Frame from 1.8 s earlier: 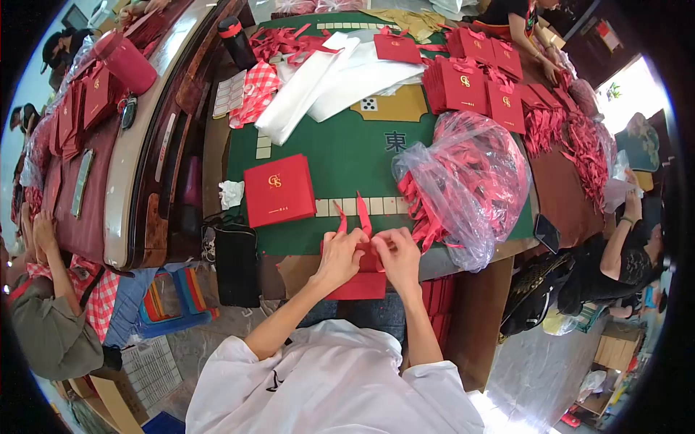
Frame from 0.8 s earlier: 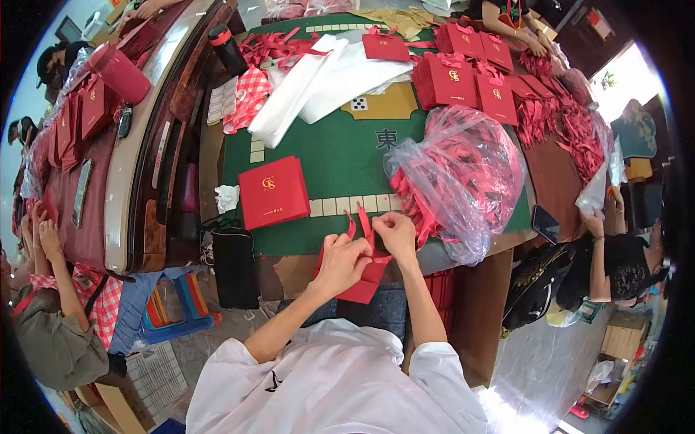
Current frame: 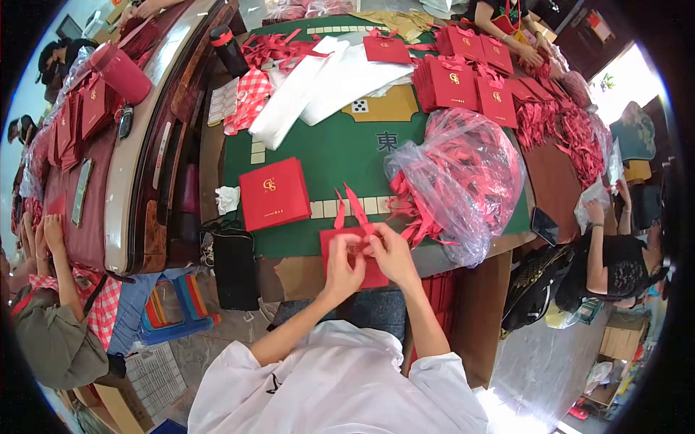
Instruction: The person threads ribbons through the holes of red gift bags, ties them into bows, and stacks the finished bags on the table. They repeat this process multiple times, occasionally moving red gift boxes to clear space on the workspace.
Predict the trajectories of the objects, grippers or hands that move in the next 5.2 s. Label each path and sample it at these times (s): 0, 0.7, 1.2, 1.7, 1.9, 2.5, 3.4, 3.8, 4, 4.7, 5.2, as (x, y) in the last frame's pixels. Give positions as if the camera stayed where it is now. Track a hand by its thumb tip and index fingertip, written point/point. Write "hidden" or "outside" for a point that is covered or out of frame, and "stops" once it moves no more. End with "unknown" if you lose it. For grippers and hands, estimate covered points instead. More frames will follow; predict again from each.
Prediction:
red gift bag with gold logo: (355, 258) (351, 256) (345, 256) (345, 253) (345, 253) (346, 258) (358, 265) (365, 264) (363, 268) (366, 277) (368, 282)
red ribbon: (367, 241) (379, 241) (363, 256) (350, 246) (351, 245) (352, 240) (353, 248) (355, 250) (357, 251) (362, 268) (368, 271)
left hand: (363, 256)/(359, 239) (341, 231)/(352, 231) (346, 264)/(341, 243) (349, 260)/(351, 255) (355, 262)/(359, 260) (327, 249)/(324, 230) (337, 247)/(343, 242) (340, 250)/(345, 245) (346, 251)/(347, 244) (354, 259)/(358, 252) (359, 264)/(364, 257)
right hand: (371, 236)/(367, 230) (409, 239)/(408, 233) (380, 258)/(384, 255) (367, 262)/(368, 256) (366, 255)/(365, 249) (346, 251)/(347, 243) (350, 249)/(354, 248) (351, 248)/(357, 246) (355, 250)/(361, 245) (362, 249)/(359, 252) (364, 233)/(364, 240)

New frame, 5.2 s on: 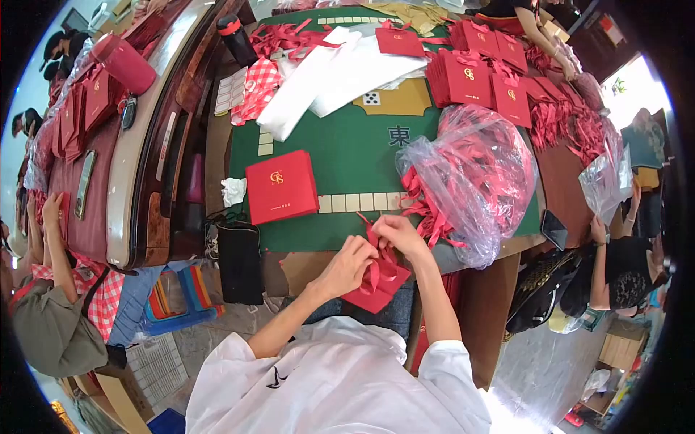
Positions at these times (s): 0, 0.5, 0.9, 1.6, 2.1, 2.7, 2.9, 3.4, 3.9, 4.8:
red gift bag with gold logo: (375, 280) (373, 279) (370, 281) (365, 284) (368, 284) (370, 282) (372, 281) (372, 274) (357, 245) (361, 145)
red ribbon: (376, 269) (373, 268) (374, 264) (372, 267) (373, 270) (381, 266) (382, 267) (379, 263) (364, 209) (363, 115)
left hand: (367, 261)/(372, 255) (363, 257)/(369, 254) (362, 255)/(365, 252) (370, 240)/(368, 232) (373, 237)/(368, 236) (382, 242)/(379, 239) (382, 242)/(381, 236) (359, 289)/(358, 249) (344, 259)/(336, 219) (334, 183)/(321, 148)
right hand: (373, 230)/(373, 237) (372, 247)/(369, 250) (378, 223)/(377, 228) (383, 238)/(386, 235) (392, 239)/(394, 238) (388, 237)/(386, 236) (389, 235)/(388, 237) (401, 217)/(399, 220) (419, 215)/(419, 208) (396, 241)/(398, 236)

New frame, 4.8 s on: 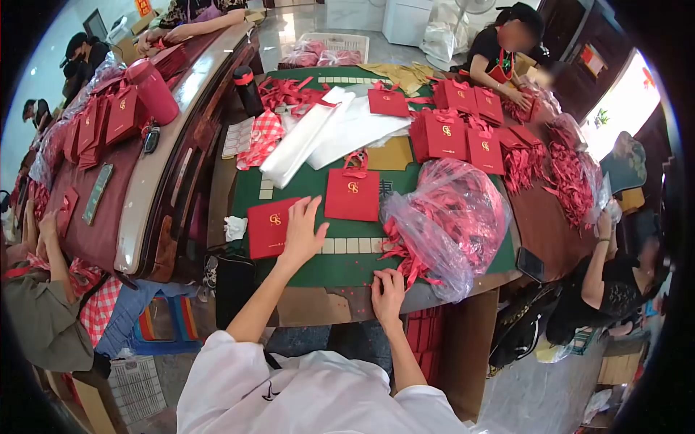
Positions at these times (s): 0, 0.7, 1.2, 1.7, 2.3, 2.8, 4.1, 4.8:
red gift bag with gold logo: (276, 227) (307, 277) (329, 299) (333, 298) (335, 299) (335, 309) (334, 315) (330, 314)
red ribbon: hidden hidden hidden hidden (393, 277) (379, 274) (375, 277) (362, 309)
left hand: (325, 227)/(316, 195) (319, 305)/(330, 283) (352, 332)/(351, 303) (343, 330)/(338, 303) (346, 297)/(343, 273) (343, 296)/(342, 285) (338, 299)/(343, 293) (341, 306)/(350, 300)
right hand: (378, 278)/(379, 274) (379, 278)/(382, 276) (363, 254)/(369, 235) (367, 252)/(368, 244) (368, 297)/(370, 294) (352, 296)/(356, 294) (353, 298)/(356, 295) (351, 294)/(350, 294)

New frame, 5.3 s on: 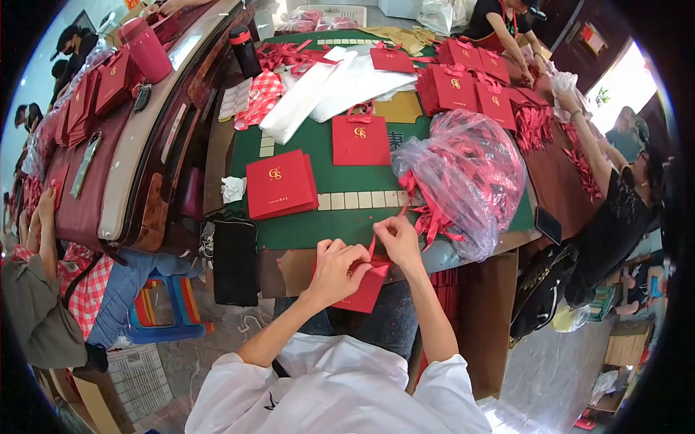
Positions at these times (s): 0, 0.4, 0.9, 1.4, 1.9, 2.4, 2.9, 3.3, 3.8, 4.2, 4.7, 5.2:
red gift bag with gold logo: (352, 282) (343, 272) (344, 277) (355, 256) (355, 256) (355, 256) (353, 259) (354, 260) (358, 261) (363, 262) (361, 272) (360, 281)
red ribbon: (376, 254) (381, 247) (388, 233) (369, 246) (369, 246) (373, 240) (376, 228) (378, 230) (377, 231) (382, 232) (365, 257) (378, 273)
left hand: (369, 266)/(366, 262) (352, 249)/(348, 245) (355, 253)/(349, 248) (355, 276)/(357, 258) (343, 270)/(350, 260) (343, 261)/(350, 253) (332, 238)/(332, 220) (337, 238)/(337, 228) (334, 233)/(336, 231) (343, 236)/(346, 234) (353, 250)/(350, 242) (357, 261)/(359, 256)
right hand: (375, 226)/(378, 230) (393, 250)/(387, 263) (416, 210)/(408, 199) (382, 262)/(380, 255) (349, 271)/(357, 256) (352, 262)/(355, 259) (352, 237)/(357, 237) (348, 241)/(355, 241) (345, 244)/(355, 244) (350, 243)/(357, 243) (365, 234)/(366, 232) (363, 251)/(363, 253)

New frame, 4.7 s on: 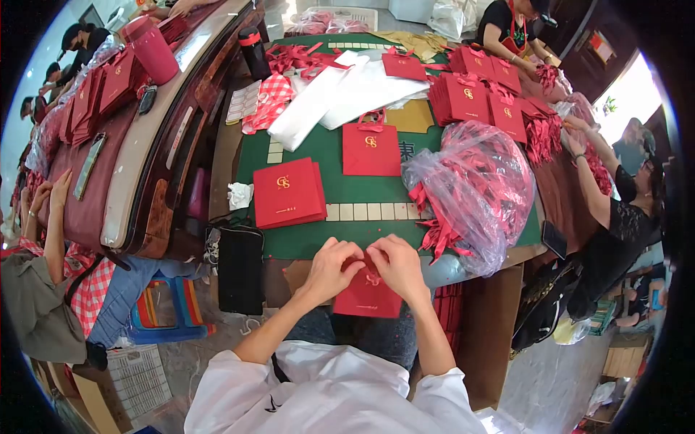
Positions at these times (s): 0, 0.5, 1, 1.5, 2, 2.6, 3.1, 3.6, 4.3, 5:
red gift bag with gold logo: (368, 285) (367, 294) (364, 294) (362, 299) (358, 302) (360, 298) (364, 279) (361, 287) (366, 283) (348, 268)
red ribbon: (372, 271) (385, 287) (379, 270) (375, 273) (373, 279) (375, 274) (383, 247) (381, 235) (364, 226) (355, 225)
left hand: (361, 263)/(358, 256) (365, 276)/(367, 271) (356, 268)/(358, 264) (362, 248)/(356, 238) (361, 251)/(360, 243) (368, 245)/(365, 245) (352, 253)/(351, 235) (359, 289)/(344, 244) (361, 289)/(362, 245) (367, 279)/(370, 251)
right hand: (374, 249)/(375, 246) (371, 264)/(370, 266) (367, 234)/(369, 241) (371, 261)/(377, 256) (379, 262)/(383, 257) (375, 243)/(373, 240) (393, 231)/(389, 233) (391, 207)/(390, 208) (355, 246)/(367, 234) (426, 248)/(424, 242)

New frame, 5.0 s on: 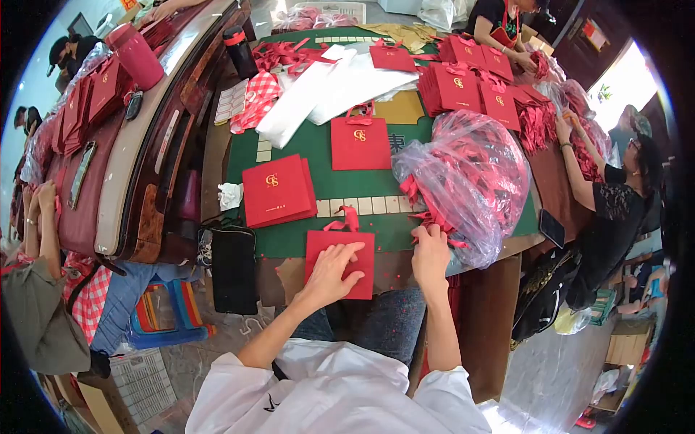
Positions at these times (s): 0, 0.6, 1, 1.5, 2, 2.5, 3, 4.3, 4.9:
red gift bag with gold logo: (341, 265) (346, 269) (351, 276) (352, 278) (352, 279) (350, 279) (344, 284) (340, 267) (336, 263)
red ribbon: (345, 220) (350, 218) (350, 224) (350, 227) (352, 230) (347, 229) (349, 234) (354, 215) (345, 219)
red ribbon: (426, 226) (407, 233) (407, 235) (407, 235) (406, 236) (407, 239) (371, 261) (367, 254) (365, 258)
left hand: (360, 274)/(362, 246) (345, 253)/(350, 232) (350, 259)/(355, 244) (349, 259)/(355, 248) (357, 261)/(363, 251) (353, 259)/(355, 249) (356, 267)/(358, 261) (357, 243)/(357, 233) (360, 292)/(362, 291)
right hand: (419, 241)/(417, 236) (364, 256)/(368, 251) (367, 253)/(371, 250) (363, 255)/(374, 250) (368, 254)/(373, 252) (364, 258)/(369, 254) (371, 254)/(373, 253) (366, 262)/(363, 258) (375, 226)/(373, 223)

